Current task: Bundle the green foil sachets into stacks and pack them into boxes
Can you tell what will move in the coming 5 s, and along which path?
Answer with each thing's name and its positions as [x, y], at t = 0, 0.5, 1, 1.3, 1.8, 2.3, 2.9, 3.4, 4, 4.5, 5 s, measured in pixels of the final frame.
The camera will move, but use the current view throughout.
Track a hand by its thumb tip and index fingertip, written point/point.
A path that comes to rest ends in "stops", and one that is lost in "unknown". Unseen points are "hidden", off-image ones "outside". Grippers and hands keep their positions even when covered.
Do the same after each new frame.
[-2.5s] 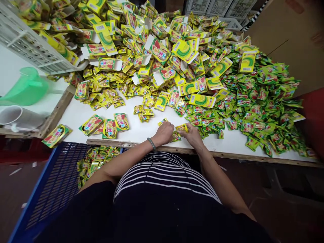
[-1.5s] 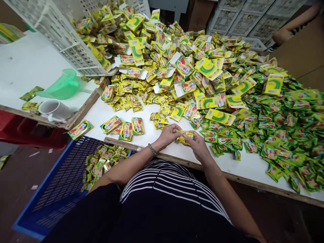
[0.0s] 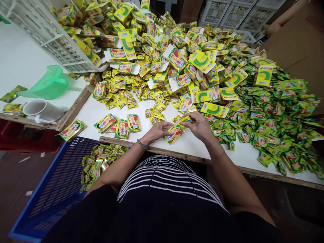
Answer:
yellow-green watermelon box: [175, 134] [168, 141] [163, 138] [164, 141] [165, 141] [165, 142] [163, 143] [114, 121] stops
yellow-green watermelon box: [215, 110] [215, 110] [215, 110] [215, 110] [215, 110] [215, 110] [215, 110] [215, 110] [215, 110] [209, 110] [175, 127]
stack of yellow foil sachets: hidden hidden hidden hidden hidden hidden hidden [149, 116] [178, 121] hidden hidden
left hand: [176, 135]/[175, 128] [174, 140]/[170, 135] [166, 137]/[159, 126] [167, 138]/[164, 133] [167, 138]/[160, 130] [167, 139]/[162, 129] [167, 139]/[162, 130] [125, 123]/[117, 114] [162, 132]/[161, 121] [179, 122]/[180, 116] [175, 130]/[169, 130]
right hand: [180, 121]/[181, 119] [173, 130]/[172, 131] [173, 131]/[172, 129] [169, 133]/[170, 132] [168, 131]/[167, 131] [167, 133]/[165, 133] [165, 134]/[164, 136] [153, 123]/[152, 115] [177, 124]/[178, 116] [214, 111]/[218, 105] [188, 124]/[181, 115]

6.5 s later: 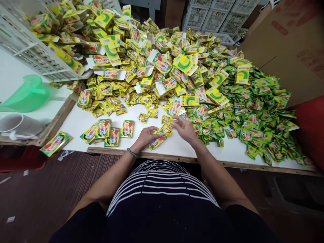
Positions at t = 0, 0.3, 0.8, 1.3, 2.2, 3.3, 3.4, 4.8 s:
yellow-green watermelon box: [158, 140] [155, 140] [152, 141] [151, 143] [153, 145] [155, 143] [155, 143] [157, 141]
stack of yellow foil sachets: [167, 129] [160, 129] [159, 132] [158, 133] hidden hidden hidden hidden
stack of green foil sachets: hidden hidden [173, 136] [170, 141] [165, 132] [163, 132] [163, 131] hidden
left hand: [165, 136]/[161, 133] [163, 135]/[158, 131] [158, 135]/[154, 133] [158, 137]/[154, 135] [162, 140]/[160, 136] [162, 139]/[161, 132] [162, 138]/[160, 131] [160, 133]/[155, 125]
right hand: [172, 123]/[171, 119] [186, 119]/[183, 117] [175, 130]/[176, 131] [171, 140]/[174, 141] [165, 134]/[164, 131] [163, 131]/[165, 122] [163, 131]/[165, 123] [163, 135]/[166, 127]

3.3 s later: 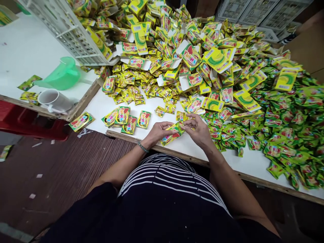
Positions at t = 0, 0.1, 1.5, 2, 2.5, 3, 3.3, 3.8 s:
left hand: [178, 134]/[177, 127] [178, 132]/[176, 126] [177, 127]/[172, 119] [175, 135]/[173, 130] [174, 138]/[169, 129] [173, 136]/[170, 131] [173, 135]/[165, 128] [173, 136]/[168, 127]
right hand: [180, 126]/[183, 117] [180, 126]/[183, 118] [179, 130]/[182, 123] [175, 132]/[177, 136] [171, 132]/[169, 133] [175, 131]/[174, 130] [172, 131]/[171, 132] [174, 131]/[171, 131]

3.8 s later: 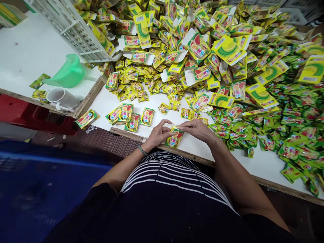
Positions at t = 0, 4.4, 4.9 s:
closed watermelon box: [147, 117] [98, 127] hidden
left hand: [177, 134]/[172, 125] [96, 119]/[94, 123] [157, 115]/[156, 109]
right hand: [178, 129]/[175, 129] [105, 133]/[95, 126] [169, 123]/[166, 115]

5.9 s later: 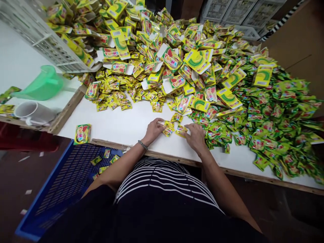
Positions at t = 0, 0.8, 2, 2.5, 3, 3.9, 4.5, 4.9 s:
yellow-green watermelon box: [175, 83] [175, 83] [175, 83] [175, 83] [170, 104] [161, 144] stops
stack of green and yellow sachets: [168, 128] [171, 123] [174, 122] [180, 121] [185, 120] [168, 130] [164, 131] [165, 133]
left hand: [166, 127]/[164, 122] [166, 122]/[166, 118] [171, 124]/[169, 119] [166, 106]/[160, 108] unknown
right hand: [185, 131]/[185, 127] [180, 119]/[184, 118] [169, 125]/[175, 116] unknown

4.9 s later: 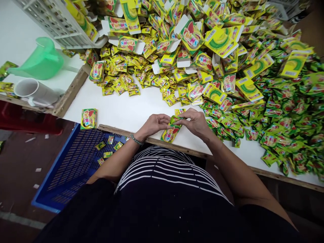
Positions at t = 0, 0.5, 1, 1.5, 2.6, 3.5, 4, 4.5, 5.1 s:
yellow-green watermelon box: [170, 134] [170, 134] [171, 134] [170, 134] [173, 135] [174, 134] [177, 134] [176, 134] [149, 125]
left hand: [172, 128]/[172, 122] [172, 130]/[174, 123] [174, 130]/[172, 123] [174, 127]/[170, 118] [175, 130]/[169, 121] [175, 128]/[176, 127] [177, 130]/[176, 126] [176, 130]/[176, 126] [150, 117]/[151, 116]
right hand: [174, 120]/[174, 120] [179, 120]/[177, 121] [178, 120]/[177, 123] [176, 125]/[175, 124] [175, 126]/[175, 126] [180, 129]/[177, 125] [187, 127]/[184, 129] unknown

